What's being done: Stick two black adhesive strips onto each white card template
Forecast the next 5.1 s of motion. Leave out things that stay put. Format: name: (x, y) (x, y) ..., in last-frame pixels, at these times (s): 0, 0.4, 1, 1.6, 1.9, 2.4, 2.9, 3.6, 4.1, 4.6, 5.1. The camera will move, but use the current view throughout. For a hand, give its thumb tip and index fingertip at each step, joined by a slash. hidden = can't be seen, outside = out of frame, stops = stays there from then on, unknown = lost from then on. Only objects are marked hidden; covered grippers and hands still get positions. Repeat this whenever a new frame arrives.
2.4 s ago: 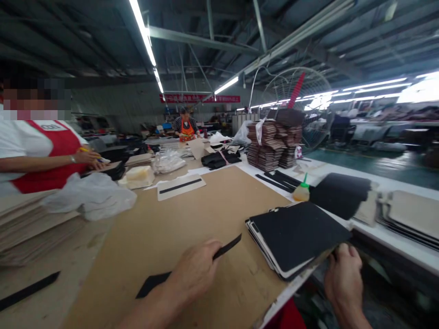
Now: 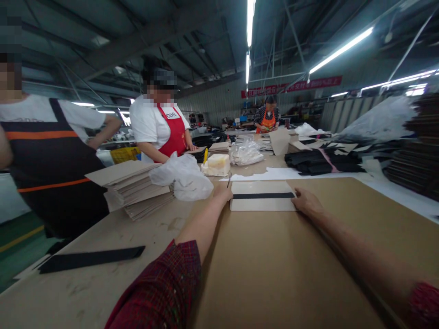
white card template with black stripe: (263, 196) (261, 243) outside outside outside stops
black adhesive strip: hidden (210, 226) hidden hidden hidden hidden hidden hidden outside outside outside
left hand: (231, 189)/(227, 188) (216, 233)/(210, 233) outside unknown
right hand: (292, 198)/(290, 194) (315, 261)/(304, 245) unknown

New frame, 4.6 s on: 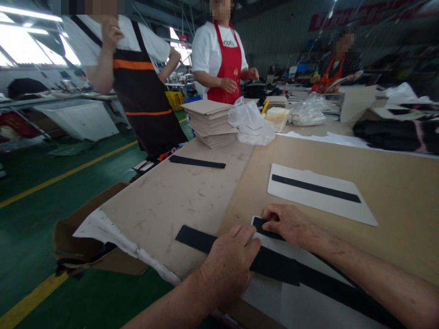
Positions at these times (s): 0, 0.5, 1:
black adhesive strip: (321, 259) (331, 245) (313, 246)
black adhesive strip: (237, 254) (232, 250) (221, 245)
left hand: (252, 265)/(259, 245) (246, 261)/(258, 247) (236, 255)/(256, 239)
right hand: (266, 227)/(268, 226) (314, 245)/(302, 228) (370, 266)/(377, 270)

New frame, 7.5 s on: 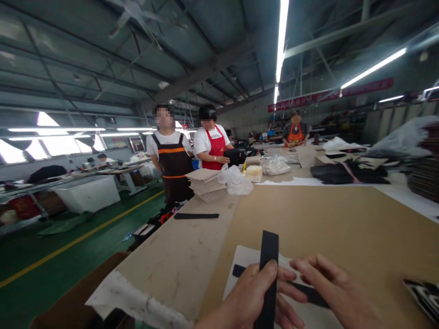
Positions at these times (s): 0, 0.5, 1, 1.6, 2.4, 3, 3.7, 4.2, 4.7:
black adhesive strip: (266, 297) (310, 307) (306, 258) (285, 259) (286, 263) (285, 263) (283, 258) (280, 259) (280, 260)
left hand: (278, 261)/(299, 283) (325, 316)/outside (245, 267)/(249, 267) (241, 267)/(242, 271) (242, 270)/(244, 261) (243, 267)/(244, 257) (241, 265)/(244, 255) stops
right hand: (300, 266)/(299, 282) (319, 244)/(314, 252) (280, 243)/(287, 251) (261, 249)/(266, 257) (263, 252)/(265, 259) (263, 254)/(265, 259) (308, 260)/(309, 259) (315, 264)/(325, 265) (320, 268)/(328, 269)

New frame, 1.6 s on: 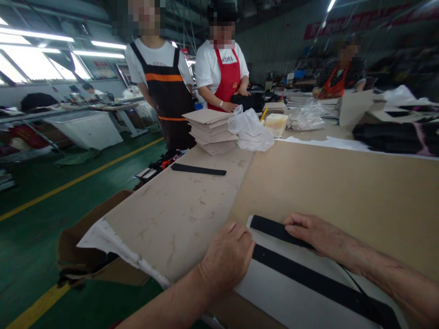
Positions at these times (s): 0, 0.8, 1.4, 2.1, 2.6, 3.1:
black adhesive strip: (322, 250) (319, 250) (319, 253) (317, 245) (309, 243) (307, 243)
left hand: (253, 244)/(253, 246) (253, 245)/(255, 232) (255, 243)/(255, 229) stops
right hand: (284, 228)/(288, 237) (283, 228)/(284, 237) (283, 230)/(284, 237) (362, 260)/(352, 250) (370, 264)/(377, 263) (370, 266)/(377, 265)

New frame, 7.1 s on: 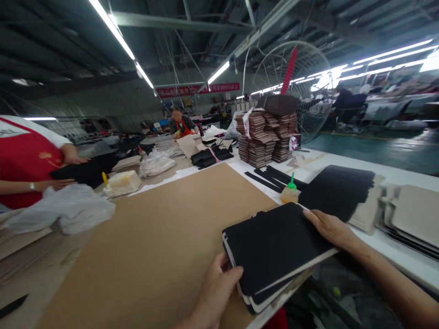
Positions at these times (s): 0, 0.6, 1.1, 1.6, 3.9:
white card template with black stripe: (276, 244) (277, 241) (286, 241) (241, 200) outside
stack of black-backed cards: (278, 258) (281, 257) (287, 252) (241, 203) outside
left hand: (243, 271)/(241, 255) (250, 252)/(240, 248) (259, 246)/(243, 240) (210, 203)/(194, 200) outside
right hand: (306, 214)/(305, 220) (291, 205)/(294, 214) (301, 210)/(302, 215) (264, 184)/(264, 181) unknown

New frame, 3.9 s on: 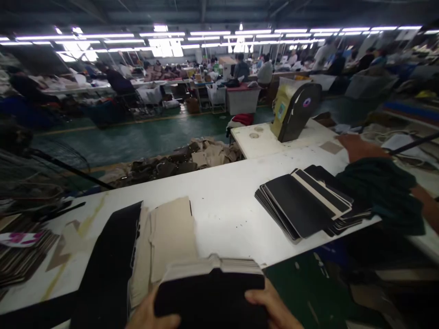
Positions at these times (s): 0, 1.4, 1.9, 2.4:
white card template with black stripe: (211, 300) hidden (240, 230) (240, 230)
stack of black-backed cards: (211, 292) hidden (241, 233) (241, 233)

